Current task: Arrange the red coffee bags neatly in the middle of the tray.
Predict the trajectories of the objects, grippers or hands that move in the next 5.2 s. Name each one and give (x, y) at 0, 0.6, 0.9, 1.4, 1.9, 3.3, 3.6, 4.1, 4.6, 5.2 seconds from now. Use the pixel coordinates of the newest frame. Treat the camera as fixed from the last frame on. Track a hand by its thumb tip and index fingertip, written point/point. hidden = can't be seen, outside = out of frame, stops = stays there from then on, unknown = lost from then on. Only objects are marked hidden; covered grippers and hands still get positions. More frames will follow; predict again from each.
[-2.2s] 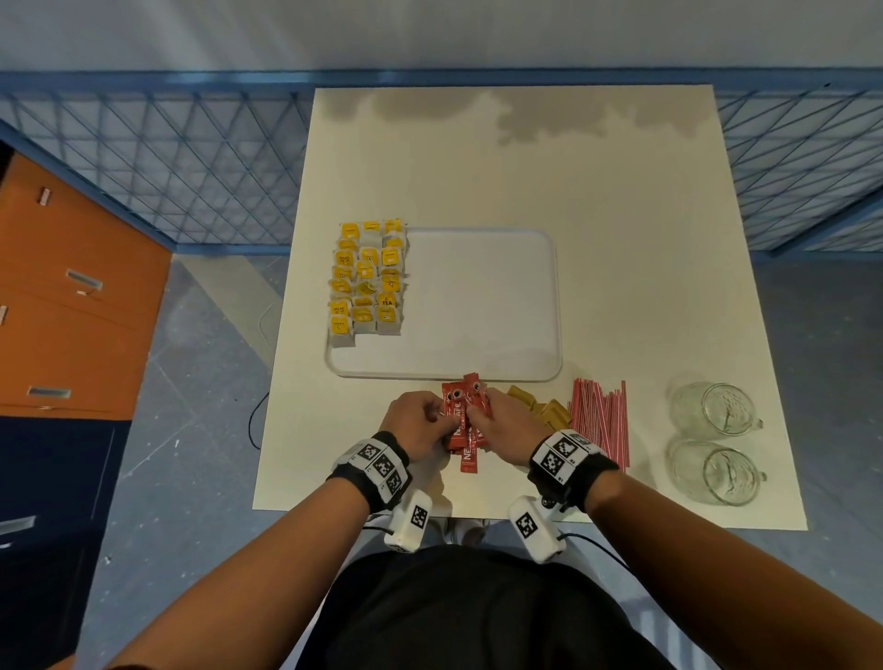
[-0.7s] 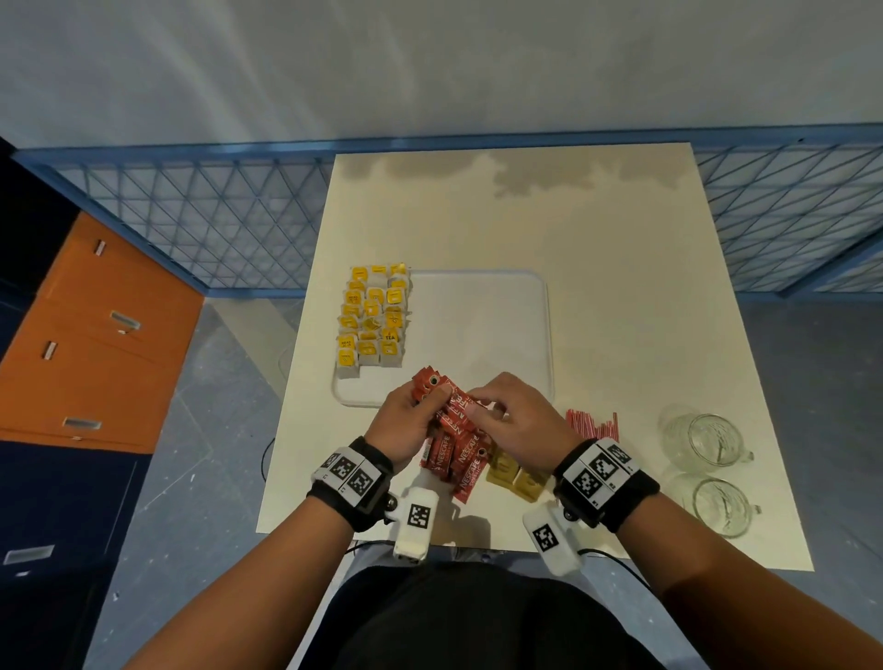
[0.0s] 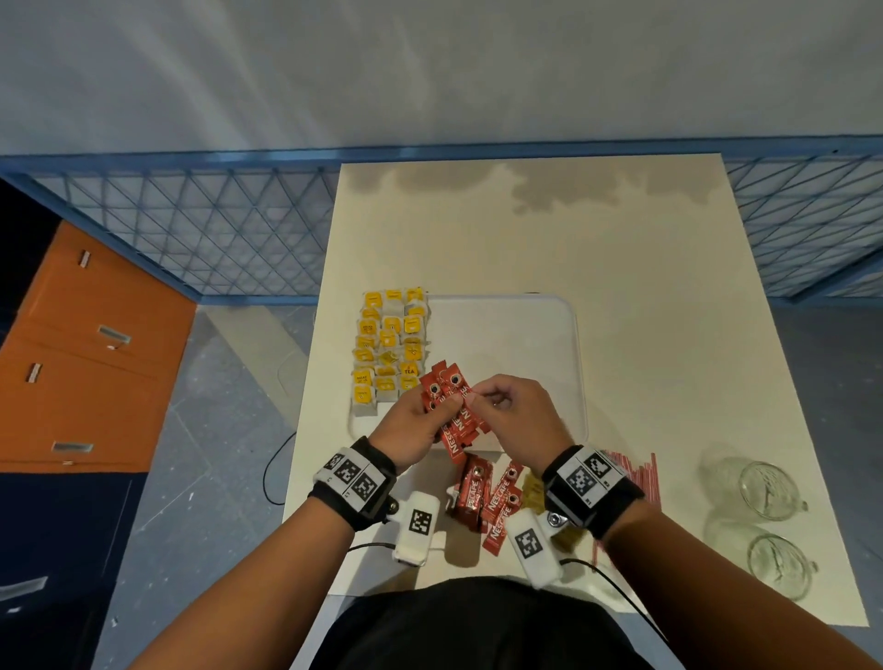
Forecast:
red Nescafe coffee sachet: hidden (468, 349) (457, 331) (445, 318) (453, 305) stops
red Nescafe coffee sachet: hidden hidden hidden hidden hidden (445, 347) (445, 347) (446, 333) (455, 322) (455, 316)
bunch of red coffee sachets: (450, 403) (418, 374) (408, 343) (400, 316) (388, 327) (406, 366) (400, 356) (398, 345) (398, 355) (399, 361)
left hand: (460, 394)/(469, 397) (435, 358)/(433, 378) (431, 337)/(427, 351) (421, 306)/(419, 322) (388, 311)/(402, 307) (432, 367)/(432, 366) (420, 347)/(418, 362) (419, 328)/(419, 349) (411, 343)/(417, 340) (410, 350)/(419, 348)
right hand: (471, 395)/(469, 398) (460, 350)/(456, 352) (450, 326)/(447, 331) (464, 316)/(459, 312) (468, 299)/(477, 294) (456, 333)/(455, 335) (467, 344)/(466, 351) (473, 334)/(471, 334) (480, 324)/(477, 330) (477, 313)/(476, 323)

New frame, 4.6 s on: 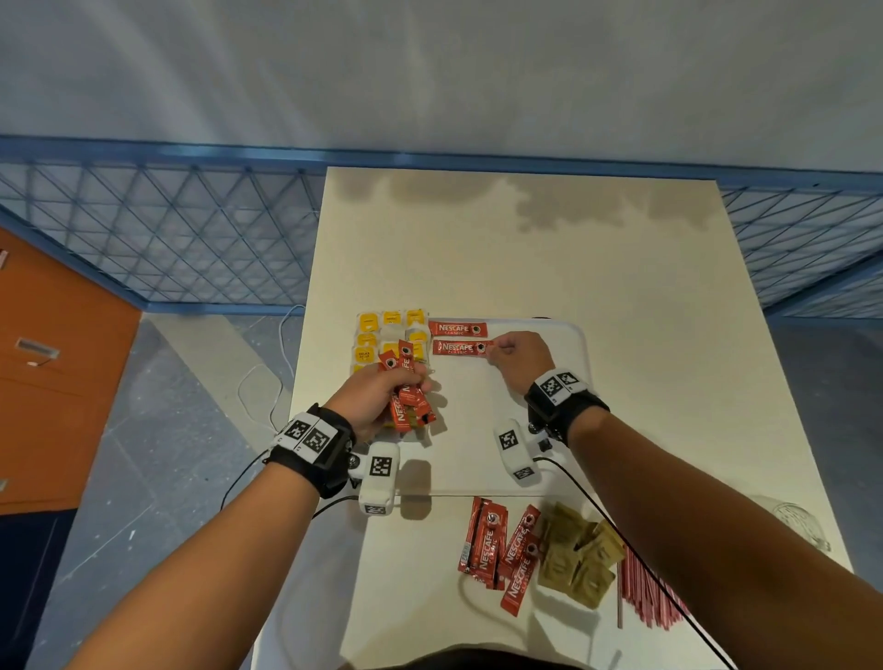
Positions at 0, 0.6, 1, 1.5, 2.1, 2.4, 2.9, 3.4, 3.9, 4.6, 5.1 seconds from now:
red Nescafe coffee sachet: hidden hidden (429, 366) (453, 357) (460, 357) stops
red Nescafe coffee sachet: hidden hidden hidden hidden hidden (451, 388) (466, 362) (480, 364) (489, 371) (485, 382) (480, 362)
bunch of red coffee sachets: (406, 391) (406, 396) (401, 403) (411, 393) (411, 391) (418, 390) (424, 379) (427, 389) (431, 382) (433, 393) (410, 368)
left hand: (421, 376)/(427, 373) (418, 384)/(427, 381) (429, 380)/(428, 390) (433, 358)/(433, 378) (419, 367)/(430, 370) (430, 372)/(431, 371) (437, 360)/(439, 366) (436, 355)/(448, 371) (449, 347)/(444, 369) (468, 374)/(450, 393) (440, 355)/(430, 383)
right hand: (489, 351)/(487, 358) (485, 339)/(483, 350) (482, 334)/(488, 358) (476, 354)/(473, 353) (488, 352)/(486, 363) (485, 352)/(490, 356) (475, 373)/(470, 375) (489, 367)/(492, 365) (498, 377)/(489, 367) (490, 364)/(485, 359) (499, 351)/(497, 348)

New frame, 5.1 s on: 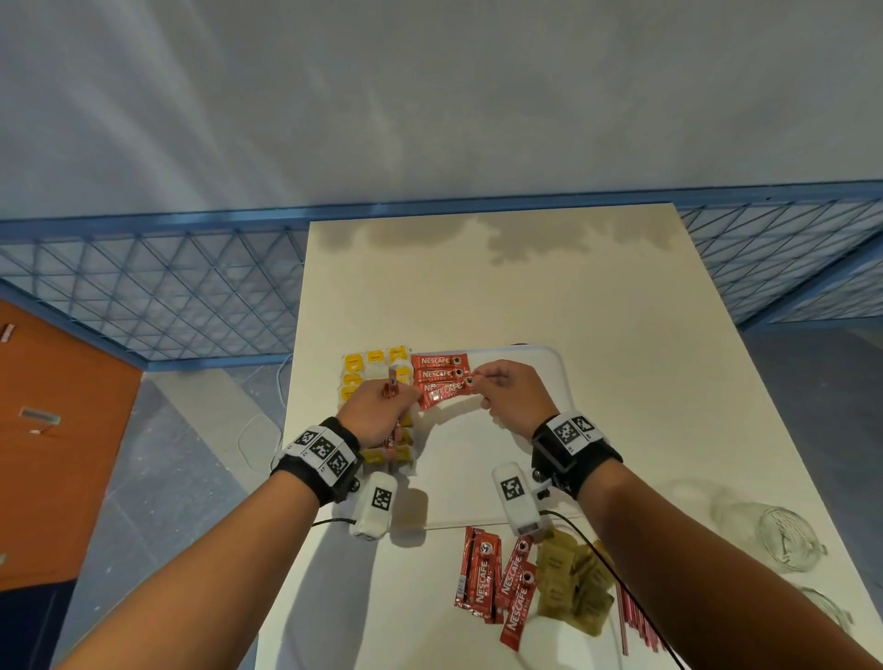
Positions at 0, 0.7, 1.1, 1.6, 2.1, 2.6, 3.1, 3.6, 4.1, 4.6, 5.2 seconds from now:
red Nescafe coffee sachet: hidden hidden (399, 426) (405, 428) (432, 413) (446, 405) (445, 415) (444, 415) hidden hidden (444, 415)
red Nescafe coffee sachet: hidden hidden (388, 454) (388, 461) (390, 457) (390, 450) (399, 452) (417, 429) (430, 413) (436, 445) (441, 429)
bunch of red coffee sachets: (392, 403) (386, 443) hidden hidden hidden hidden hidden hidden hidden hidden hidden
left hand: (419, 388)/(412, 416) (385, 419)/(407, 424) (395, 410)/(412, 420) (410, 397)/(423, 426) (425, 415)/(423, 440) (392, 401)/(406, 415) (382, 423)/(405, 423) (389, 425)/(401, 422) (408, 432)/(412, 427) (421, 430)/(421, 425) (413, 436)/(412, 441)
right hand: (476, 380)/(475, 377) (472, 393)/(474, 417) (470, 397)/(476, 421) (457, 385)/(465, 408) (452, 397)/(452, 396) (477, 405)/(476, 410) (470, 412)/(471, 419) (471, 408)/(472, 425) (446, 426)/(444, 427) (443, 434)/(445, 444) (469, 423)/(468, 424)

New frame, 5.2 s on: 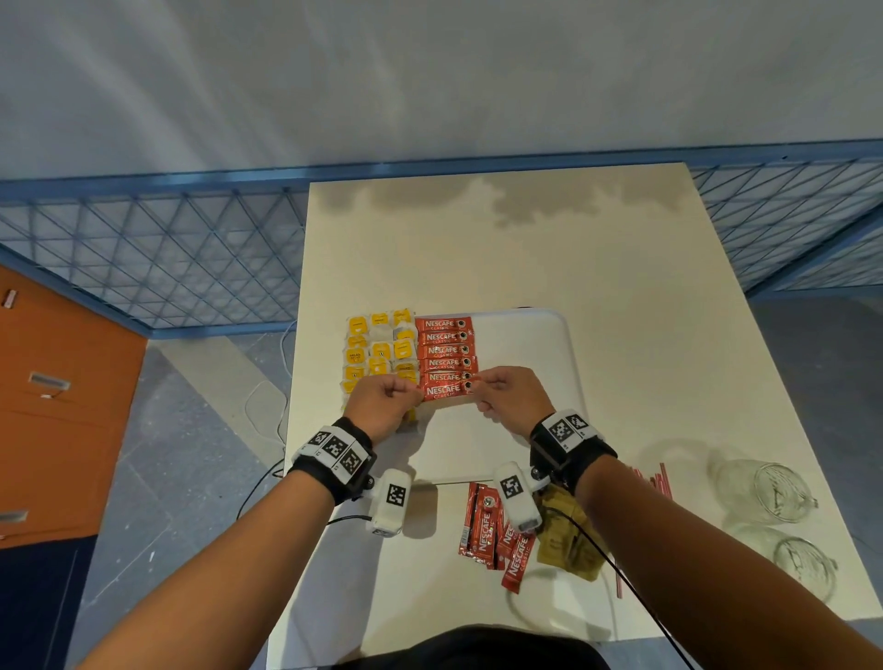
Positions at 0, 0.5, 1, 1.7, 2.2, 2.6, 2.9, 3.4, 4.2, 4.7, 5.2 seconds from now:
red Nescafe coffee sachet: hidden hidden hidden (526, 572) (524, 568) (520, 564) (510, 554) (511, 483) (490, 386) (448, 408) (447, 407)
red Nescafe coffee sachet: hidden hidden hidden hidden hidden hidden hidden hidden (433, 417) (384, 416) (395, 419)
bunch of red coffee sachets: (494, 532) (494, 532) (494, 532) (493, 529) (494, 516) (480, 508) (467, 496) (466, 465) (391, 406) (338, 408) (350, 411)
left hand: (418, 396)/(418, 401) (414, 396)/(415, 400) (414, 407)/(419, 413) (498, 534)/(466, 531) (500, 525)/(479, 510) (493, 503)/(468, 519) (478, 512)/(464, 518) (491, 466)/(479, 490) (414, 419)/(412, 425) (358, 425)/(365, 420) (370, 426)/(371, 424)
right hand: (474, 383)/(472, 384) (473, 391)/(474, 400) (473, 382)/(486, 387) (525, 534)/(513, 506) (534, 542)/(525, 522) (537, 549)/(526, 543) (519, 534)/(514, 537) (517, 471)/(506, 469) (508, 380)/(493, 379) (471, 394)/(463, 401) (464, 391)/(462, 400)

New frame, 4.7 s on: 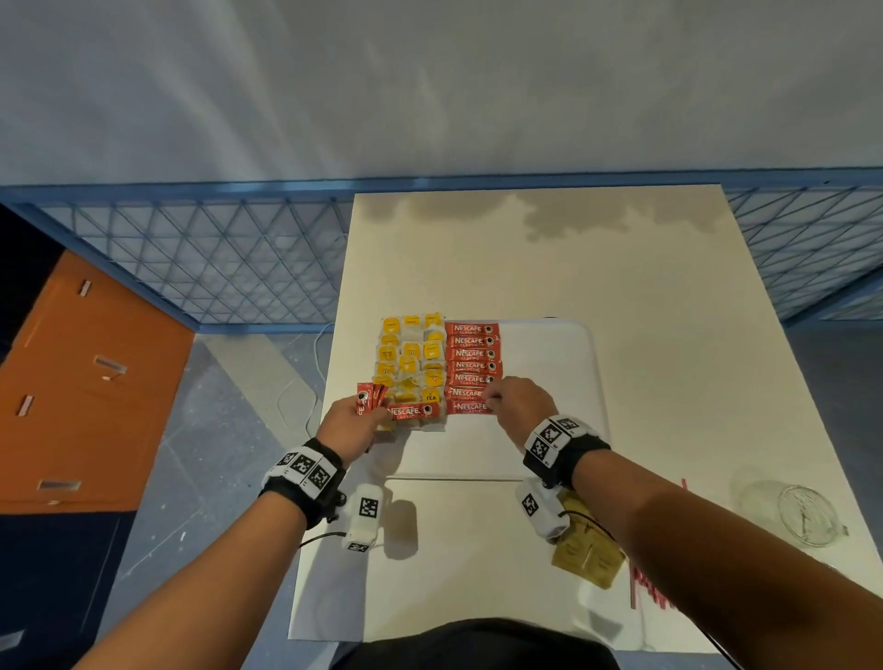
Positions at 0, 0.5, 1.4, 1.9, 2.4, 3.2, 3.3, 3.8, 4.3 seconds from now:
red Nescafe coffee sachet: (411, 410) (421, 414) (476, 420) (473, 422) hidden hidden hidden (477, 421) (477, 421)
red Nescafe coffee sachet: hidden hidden hidden hidden (459, 440) (466, 429) (466, 428) (476, 438) (477, 434)
red Nescafe coffee sachet: hidden hidden hidden hidden (441, 434) (435, 420) (433, 419) (427, 421) (436, 435)
red Nescafe coffee sachet: hidden hidden hidden hidden (419, 428) (411, 421) (408, 417) (401, 420) (403, 431)
bunch of red coffee sachets: (370, 398) (381, 402) (413, 413) (418, 434) hidden hidden hidden hidden hidden
left hand: (387, 416)/(394, 412) (398, 418)/(399, 416) (434, 420)/(437, 422) (424, 442)/(435, 434) (449, 446)/(450, 442) (441, 423)/(446, 427) (438, 422)/(443, 428) (423, 430)/(430, 433) (432, 442)/(441, 435)
right hand: (494, 395)/(487, 403) (488, 392)/(485, 401) (496, 415)/(497, 421) (493, 416)/(503, 417) (468, 416)/(467, 429) (487, 418)/(487, 430) (488, 421)/(486, 427) (499, 435)/(504, 434) (499, 430)/(511, 430)

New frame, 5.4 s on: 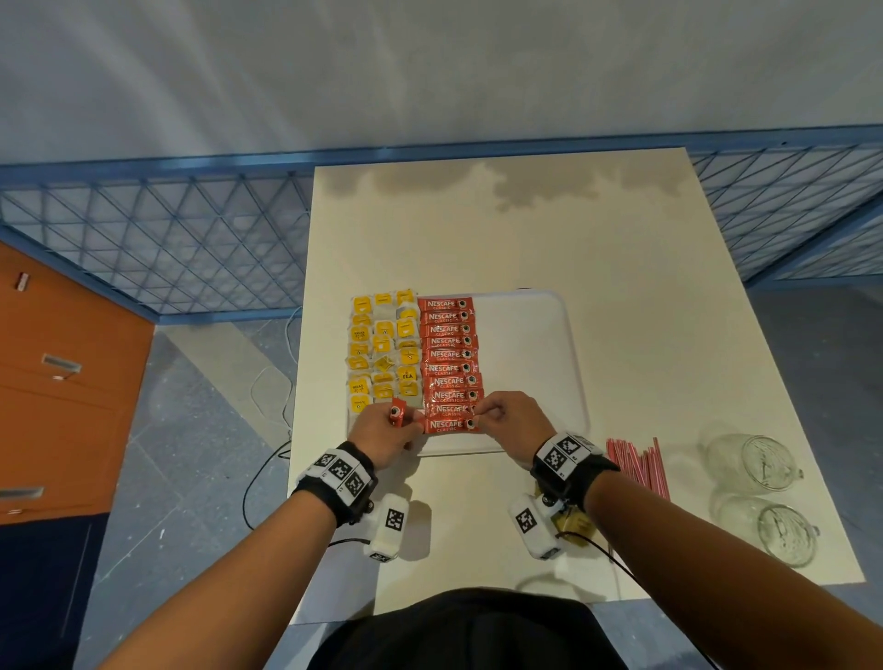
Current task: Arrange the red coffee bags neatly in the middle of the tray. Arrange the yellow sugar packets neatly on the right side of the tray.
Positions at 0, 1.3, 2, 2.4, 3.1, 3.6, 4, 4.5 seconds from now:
red Nescafe coffee sachet: (397, 413) (442, 414) (456, 437) (463, 442) stops
bunch of yellow sugar packets: (574, 524) (574, 524) (574, 524) (574, 524) (606, 519) (603, 526) (600, 530) (614, 501)
left hand: (418, 427)/(421, 427) (435, 424)/(441, 416) (428, 441)/(421, 442) (455, 442)/(448, 441) (562, 533)/(575, 453) (558, 524)/(558, 479) (554, 514)/(540, 507) (541, 478)/(542, 456)
right hand: (475, 417)/(475, 417) (468, 405)/(470, 404) (480, 427)/(494, 440) (527, 417)/(528, 417) (582, 544)/(586, 463) (577, 524)/(577, 464) (578, 516)/(583, 510) (581, 486)/(575, 472)

